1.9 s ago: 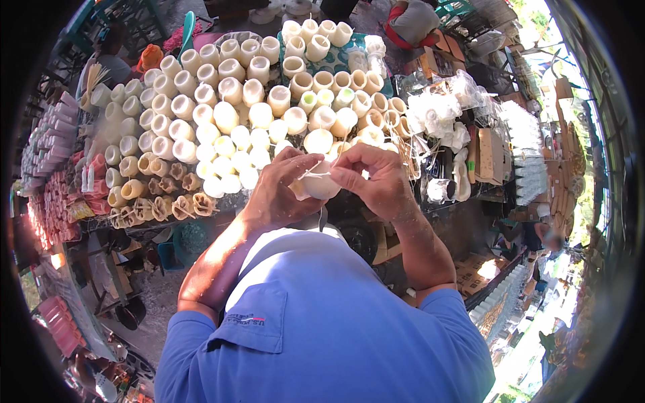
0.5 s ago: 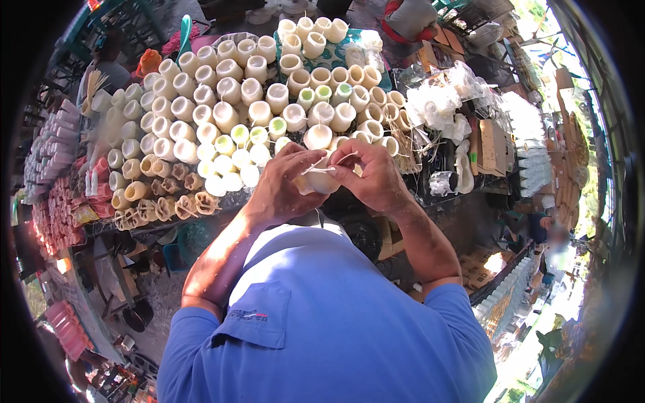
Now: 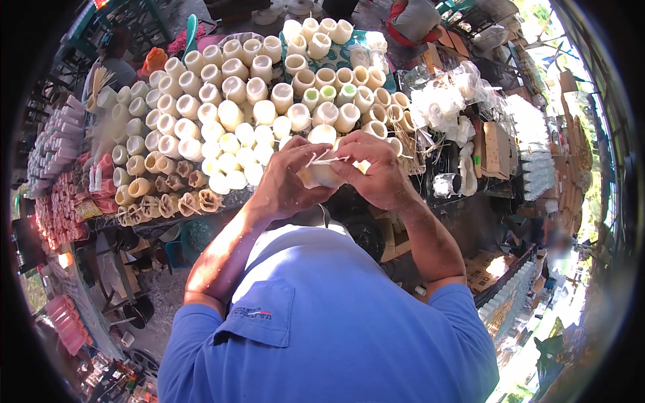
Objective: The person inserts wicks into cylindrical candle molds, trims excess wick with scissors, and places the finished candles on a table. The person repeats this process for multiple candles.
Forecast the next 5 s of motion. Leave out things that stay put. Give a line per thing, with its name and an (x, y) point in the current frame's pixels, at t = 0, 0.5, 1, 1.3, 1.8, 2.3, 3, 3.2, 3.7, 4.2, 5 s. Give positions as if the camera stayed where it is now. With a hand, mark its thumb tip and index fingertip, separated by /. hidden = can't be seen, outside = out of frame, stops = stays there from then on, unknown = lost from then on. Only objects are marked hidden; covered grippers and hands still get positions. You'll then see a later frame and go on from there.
white hollow wax candle: (321, 173) (290, 123) (311, 126) (353, 94) (335, 48) stops
white hollow wax candle: (295, 64) (295, 64) (295, 64) (295, 64) (295, 64) (292, 67) (310, 105) (302, 121) (289, 152) (294, 170) (301, 177)
bunch of white wicks: (315, 161) (262, 134) (282, 141) (298, 109) (275, 138) (278, 135) (265, 106) (276, 125) (281, 148) (277, 167) (290, 185)
single white wick: hidden hidden hidden hidden hidden hidden hidden hidden hidden (414, 134) (358, 153)
left hand: (328, 192)/(328, 148) (259, 110)/(270, 107) (282, 114)/(296, 110) (322, 109)/(310, 102) (279, 140)/(284, 140) (288, 133)/(288, 133) (312, 110)/(293, 95) (315, 132)/(295, 111) (314, 167)/(292, 134) (310, 188)/(293, 148) (305, 191)/(300, 158)
right hand: (337, 166)/(334, 161) (334, 160)/(336, 152) (307, 149)/(333, 118) (354, 94)/(363, 88) (329, 55)/(340, 46) (297, 75)/(296, 75) (327, 144)/(321, 128) (352, 132)/(354, 121) (300, 142)/(297, 135) (398, 104)/(387, 83) (320, 171)/(320, 162)

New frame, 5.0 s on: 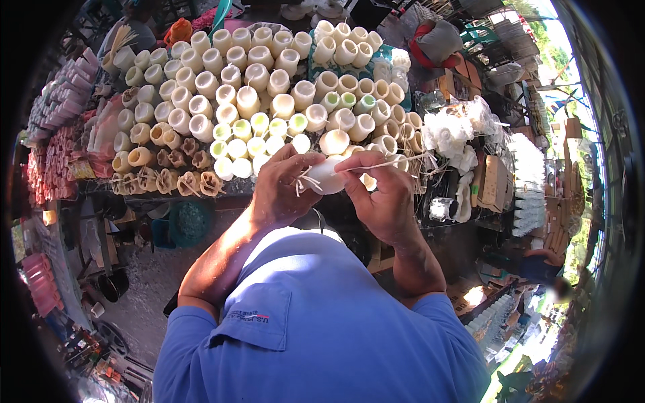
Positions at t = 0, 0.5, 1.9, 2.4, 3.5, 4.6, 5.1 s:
white hollow wax candle: (326, 176) (329, 179) (331, 185) (332, 180) (314, 134) (338, 139) (343, 121)
bunch of white wicks: (306, 182) (312, 185) (320, 181) (321, 174) hidden (296, 121) (304, 130)
single white wick: (383, 164) (368, 187) (356, 161) (364, 161) hidden hidden hidden
left hand: (319, 191)/(322, 158) (321, 193)/(325, 158) (328, 204)/(332, 159) (330, 200)/(334, 153) (285, 107)/(304, 103) (320, 123)/(319, 116) (306, 108)/(312, 105)
right hand: (343, 175)/(345, 166) (341, 178)/(343, 172) (340, 176)/(344, 174) (342, 174)/(343, 172) (355, 158)/(361, 151) (359, 166)/(364, 154) (381, 154)/(387, 146)

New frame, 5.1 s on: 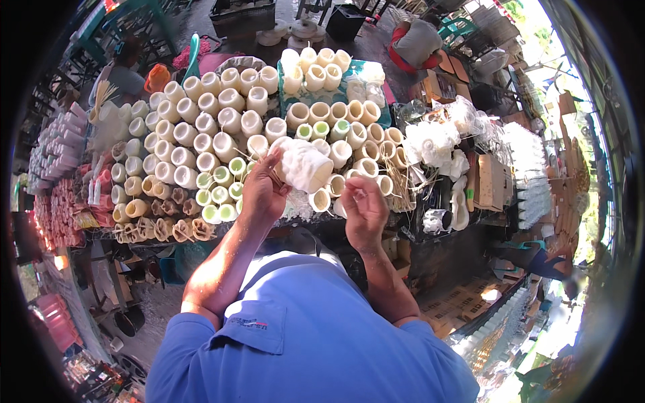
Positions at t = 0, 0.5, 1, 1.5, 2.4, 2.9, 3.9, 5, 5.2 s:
white hollow wax candle: (302, 165) (322, 142) (374, 84) (355, 60) stops
white hollow wax candle: (373, 74) (373, 74) (373, 74) (373, 74) (388, 69) (303, 180) (274, 217) (293, 231) (293, 232)
bunch of white wicks: (274, 173) (272, 148) (292, 128) (277, 163) (296, 168) (276, 170) (268, 185) (279, 222) (280, 222)
single white wick: hidden hidden hidden hidden hidden hidden (323, 180) (361, 226) (355, 223)
left hand: (271, 153)/(279, 146) (289, 143)/(292, 138) (312, 130)/(300, 120) (281, 167)/(285, 165) (313, 176)/(303, 167) (299, 187)/(288, 167) (284, 233)/(262, 181) (300, 243)/(285, 217) (301, 243)/(286, 219)
right hand: (346, 191)/(350, 182) (338, 162)/(343, 148) (367, 95)/(379, 86) (347, 67)/(356, 60) (388, 71)/(389, 66) (306, 201)/(310, 173) (352, 164)/(344, 149) (308, 232)/(305, 228) (303, 233)/(302, 228)

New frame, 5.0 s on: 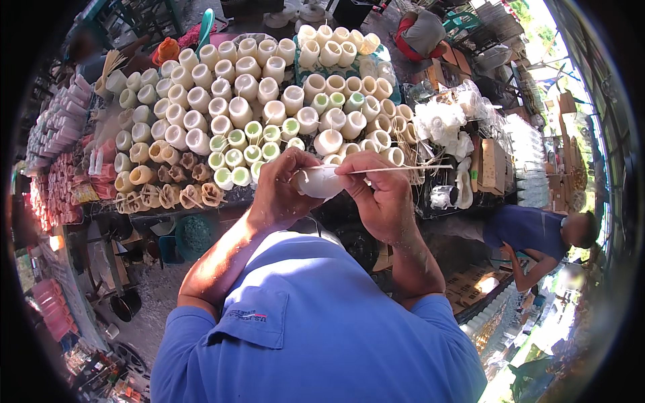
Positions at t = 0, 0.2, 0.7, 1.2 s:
bunch of white wicks: (307, 172) (308, 172) (316, 172) (319, 167)
single white wick: (397, 168) (391, 166) (367, 168) (350, 170)
right hand: (344, 175)/(341, 171) (338, 176)/(337, 172) (331, 181)/(330, 174) (327, 181)/(327, 174)

